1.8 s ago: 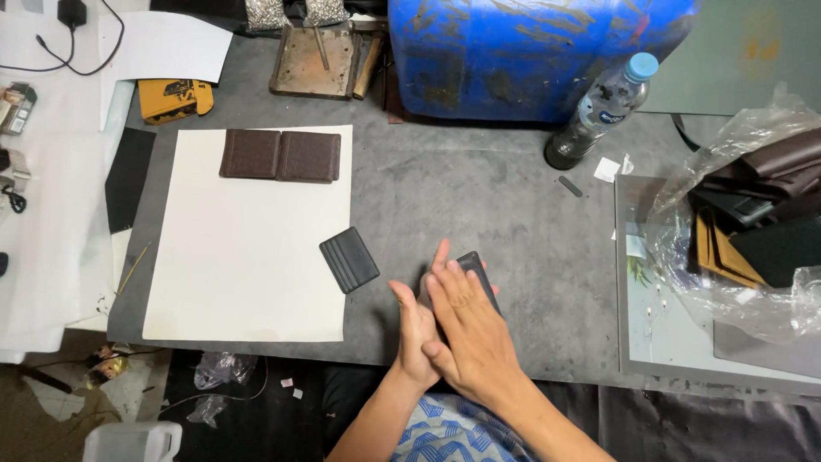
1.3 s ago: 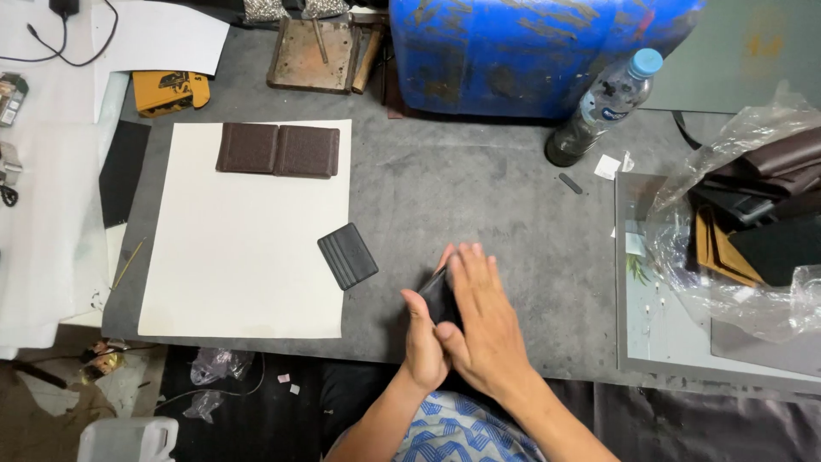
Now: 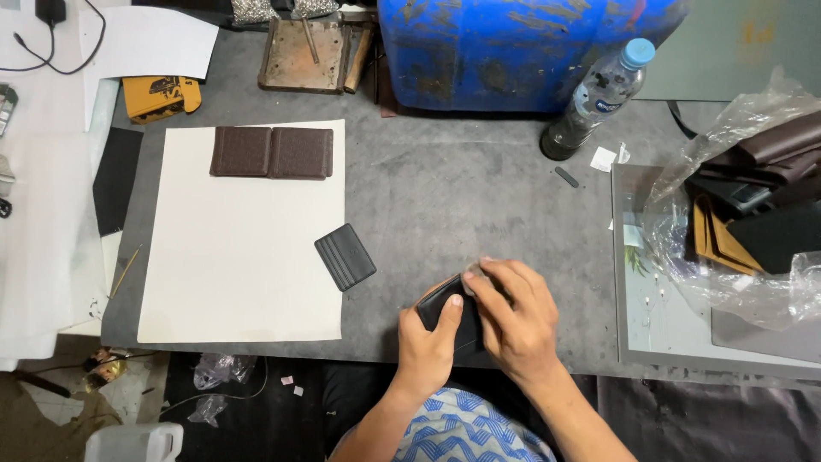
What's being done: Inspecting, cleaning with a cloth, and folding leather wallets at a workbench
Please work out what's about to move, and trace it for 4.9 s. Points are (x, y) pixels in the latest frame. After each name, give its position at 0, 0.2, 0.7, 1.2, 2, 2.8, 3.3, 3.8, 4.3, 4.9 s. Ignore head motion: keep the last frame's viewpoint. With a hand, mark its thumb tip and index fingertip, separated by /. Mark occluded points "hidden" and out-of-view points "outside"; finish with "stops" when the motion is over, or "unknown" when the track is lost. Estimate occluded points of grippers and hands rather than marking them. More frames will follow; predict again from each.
black leather bifold wallet: (452, 314) (449, 311) (469, 311) (460, 300) (462, 301) (453, 313) (453, 325) (451, 327) (441, 308) (435, 304)
small stained cleaning cloth: (470, 278) (470, 279) (489, 259) (480, 271) (478, 280) (479, 284) (502, 279) (469, 279) (444, 320) (442, 331)
left hand: (457, 296)/(466, 283) (457, 297)/(467, 279) (470, 300)/(480, 275) (468, 289)/(474, 267) (467, 296)/(474, 269) (467, 307)/(477, 279) (449, 301)/(463, 305) (421, 298)/(434, 298) (384, 291)/(428, 250) (372, 293)/(414, 244)
right hand: (483, 288)/(470, 274) (474, 304)/(461, 289) (508, 274)/(496, 265) (487, 278)/(482, 268) (482, 293)/(479, 283) (480, 305)/(472, 293) (514, 278)/(505, 275) (477, 288)/(472, 281) (436, 335)/(428, 334) (444, 345)/(437, 338)

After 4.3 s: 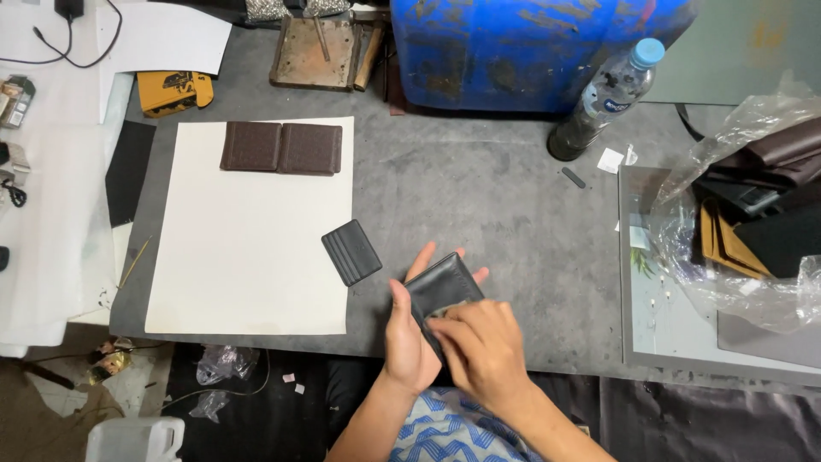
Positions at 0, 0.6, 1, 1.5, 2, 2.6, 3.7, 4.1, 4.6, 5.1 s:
black leather bifold wallet: (446, 298) (441, 294) (437, 297) (451, 307) (435, 287) (417, 282) (426, 284) (439, 276) stops
small stained cleaning cloth: (449, 309) (447, 321) (461, 310) (478, 297) (493, 285) (468, 288) (444, 312) (463, 314) (502, 289) (515, 297)
left hand: (390, 279)/(434, 241) (378, 281)/(420, 235) (381, 284)/(428, 237) (393, 289)/(445, 243) (362, 265)/(422, 230) (375, 279)/(439, 255) (355, 276)/(417, 245) (375, 252)/(443, 236) (398, 242)/(441, 246) (389, 265)/(369, 258)
right hand: (441, 324)/(433, 324) (448, 335)/(441, 328) (458, 286)/(449, 284) (500, 249)/(495, 247) (505, 286)/(495, 280) (450, 337)/(455, 292) (438, 360)/(453, 306) (448, 319)/(455, 287) (501, 292)/(504, 269) (515, 295)/(516, 275)

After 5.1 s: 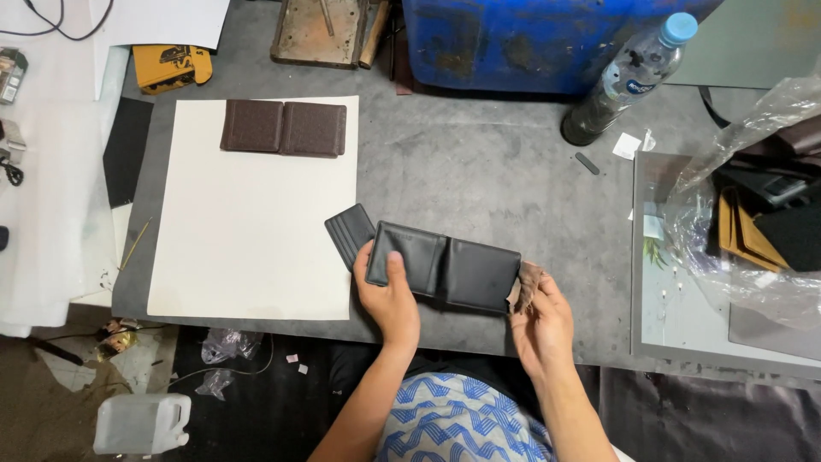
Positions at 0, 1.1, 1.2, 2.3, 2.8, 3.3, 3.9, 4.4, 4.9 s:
small stained cleaning cloth: (523, 287) (502, 270) (493, 289) (509, 307) (519, 271) (519, 273) (512, 275) (513, 264) (515, 272)
left hand: (396, 253)/(375, 245) (467, 279)/(474, 255) (477, 278)/(474, 256) (478, 276)/(477, 254) (505, 284)/(505, 254) stops
right hand: (524, 286)/(525, 266) (480, 297)/(513, 261) (478, 316)/(502, 275) (522, 287)/(540, 260) (532, 264)/(535, 255) (527, 264)/(523, 260) (520, 273)/(517, 270) (521, 258)/(521, 258) (521, 272)/(520, 272)

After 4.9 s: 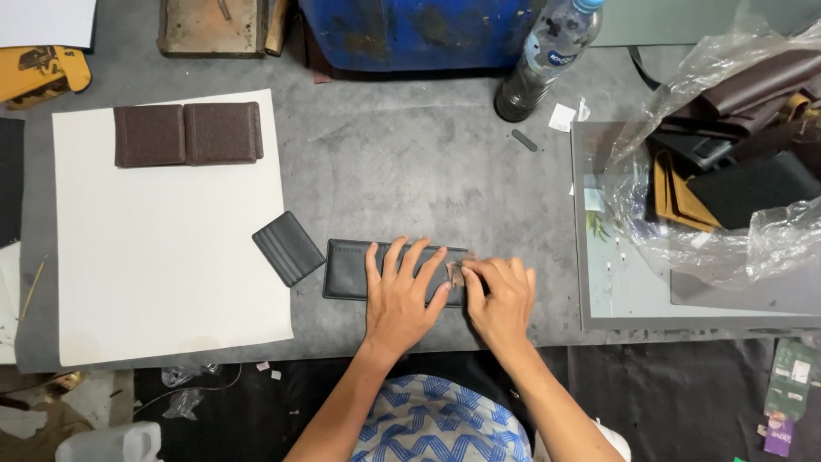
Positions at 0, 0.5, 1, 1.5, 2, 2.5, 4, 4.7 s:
black leather bifold wallet: (396, 272) (395, 273) (394, 275) (397, 273) (396, 274) (395, 275) (427, 304) (448, 351)
small stained cleaning cloth: (458, 269) (456, 255) (493, 229) (460, 264) (458, 270) (460, 264) (479, 272) (484, 293)
left hand: (448, 282)/(444, 251) (448, 282)/(443, 253) (448, 283)/(444, 253) (451, 284)/(443, 250) (451, 283)/(443, 252) (452, 284)/(443, 253) (449, 289)/(429, 281) (446, 313)/(434, 309)
right hand: (463, 269)/(463, 269) (462, 251)/(464, 253) (507, 224)/(510, 225) (465, 262)/(462, 258) (465, 270)/(458, 264) (470, 265)/(459, 261) (479, 270)/(474, 260) (468, 297)/(459, 307)

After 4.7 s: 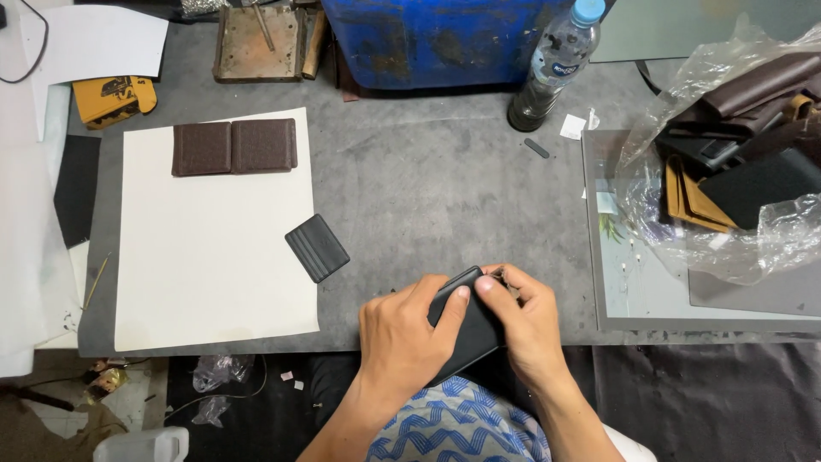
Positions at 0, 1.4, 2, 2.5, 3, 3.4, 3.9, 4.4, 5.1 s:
black leather bifold wallet: (462, 329) (454, 343) (455, 333) (444, 322) (437, 315) (436, 315) (435, 315) (434, 313) (427, 296)
small stained cleaning cloth: (495, 276) hidden (488, 303) (496, 281) (447, 271) (442, 273) (438, 267) (440, 262) (494, 255)
left hand: (459, 290)/(449, 291) (459, 308)/(455, 310) (452, 301)/(446, 302) (436, 294)/(433, 295) (432, 293)/(443, 268) (427, 296)/(430, 269) (430, 297)/(430, 268) (426, 296)/(428, 264) (390, 280)/(387, 253)
right hand: (481, 279)/(472, 290) (474, 283)/(461, 306) (493, 275)/(468, 304) (498, 279)/(505, 249) (445, 296)/(440, 279) (443, 299)/(436, 286) (446, 282)/(437, 274) (441, 287)/(437, 271) (501, 256)/(492, 248)

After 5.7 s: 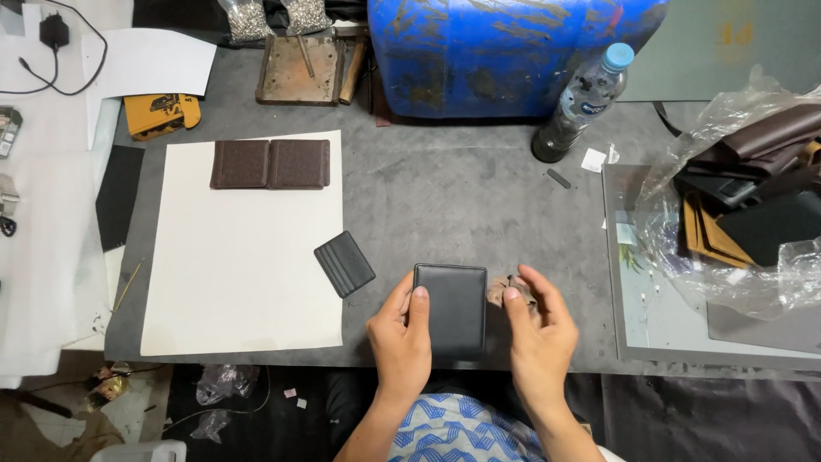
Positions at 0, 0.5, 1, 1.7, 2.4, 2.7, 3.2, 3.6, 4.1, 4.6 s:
black leather bifold wallet: (449, 309) (435, 306) (439, 298) (423, 315) (428, 332) (438, 314) (436, 277) (431, 304) (450, 347) (454, 349)
small stained cleaning cloth: (509, 291) (448, 272) (398, 295) (423, 328) (537, 271) (616, 190) (616, 65) (651, 139) hidden hidden
clear plastic bottle with blue cap: (580, 104) (580, 104) (580, 104) (580, 104) (580, 104) (580, 104) (579, 100) (567, 141) (466, 236) (534, 188)
left hand: (421, 292)/(416, 267) (394, 286)/(440, 258) (357, 293)/(434, 256) (352, 277)/(414, 259) (381, 259)/(434, 278) (396, 252)/(446, 270) (403, 238)/(451, 256) (399, 249)/(444, 268) (446, 280)/(466, 300) (455, 286)/(472, 300)
right hand: (512, 292)/(523, 270) (453, 308)/(447, 278) (413, 361)/(399, 313) (431, 370)/(420, 351) (558, 279)/(543, 256) (624, 192)/(627, 171) (601, 64)/(623, 36) (633, 116)/(657, 97) (551, 240)/(548, 236) (627, 194)/(635, 186)

